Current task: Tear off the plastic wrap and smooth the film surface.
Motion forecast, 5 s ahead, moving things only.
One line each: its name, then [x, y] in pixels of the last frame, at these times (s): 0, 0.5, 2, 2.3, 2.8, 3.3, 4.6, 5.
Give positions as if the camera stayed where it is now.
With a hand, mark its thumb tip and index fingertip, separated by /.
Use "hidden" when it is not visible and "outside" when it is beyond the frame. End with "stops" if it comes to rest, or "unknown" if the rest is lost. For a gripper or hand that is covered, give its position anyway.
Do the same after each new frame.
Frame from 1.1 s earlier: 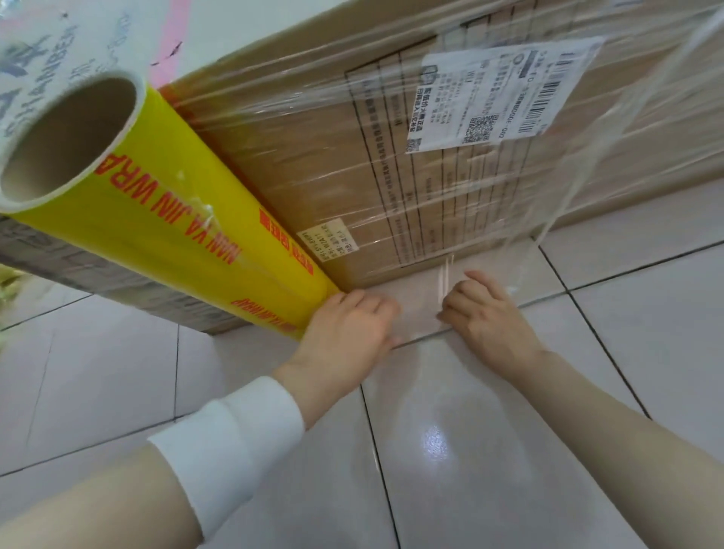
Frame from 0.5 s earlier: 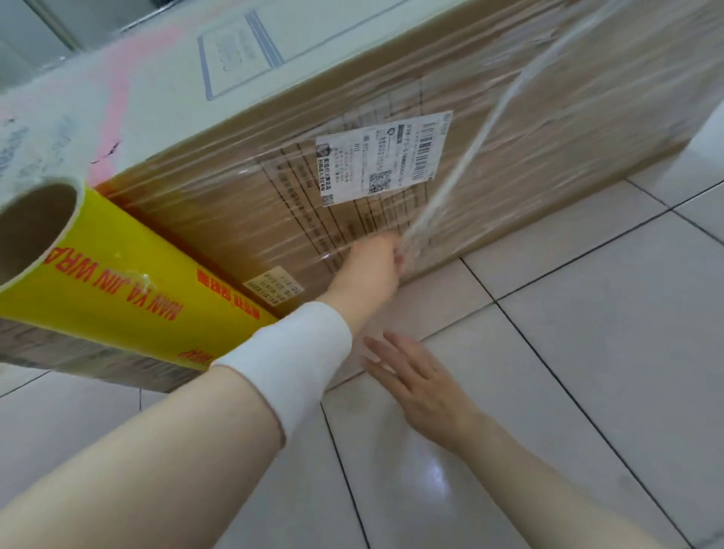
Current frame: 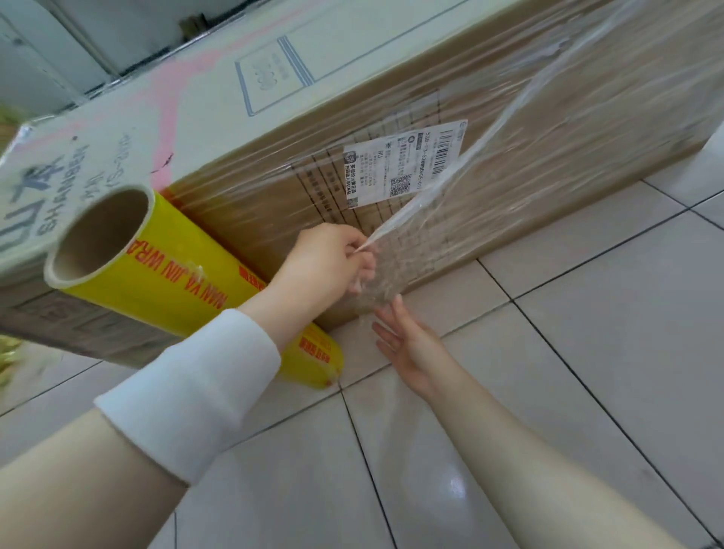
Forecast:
yellow roll of plastic wrap: [192, 277] [192, 277] [95, 397] [162, 366] stops
clear plastic film sheet: [430, 232] [416, 246] hidden [483, 222] [483, 222] [482, 206] [445, 249] [431, 242]
left hand: [367, 249]/[377, 252] [337, 241]/[344, 243] [66, 418]/outside [287, 427]/[241, 413] [473, 291]/[436, 269] [484, 258]/[486, 255] [395, 269]/[387, 267] [389, 237]/[364, 243]
right hand: [389, 298]/[374, 299] [369, 344]/[370, 350] [182, 463]/[200, 376] [323, 409]/[324, 365] [489, 328]/[507, 305] [520, 309]/[523, 299] [420, 322]/[420, 324] [408, 336]/[400, 333]

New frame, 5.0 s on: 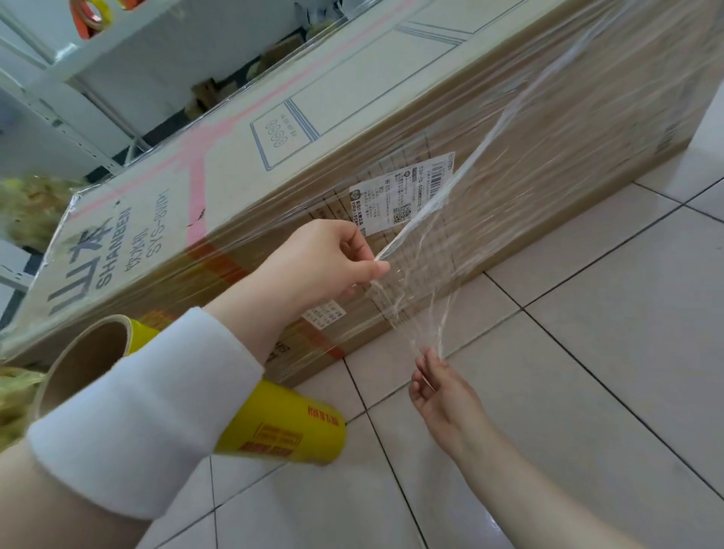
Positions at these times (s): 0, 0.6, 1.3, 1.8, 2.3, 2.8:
clear plastic film sheet: [436, 260] [417, 264] [406, 264] [404, 261] [389, 240] [380, 244]
left hand: [395, 260]/[374, 267] [348, 271]/[339, 273] [320, 220]/[306, 234] [284, 206]/[271, 227] [253, 186]/[262, 198] [263, 194]/[262, 196]
right hand: [425, 350]/[416, 348] [423, 360]/[410, 356] [410, 373]/[392, 372] [409, 377]/[390, 398] [375, 320]/[354, 335] [366, 320]/[333, 349]

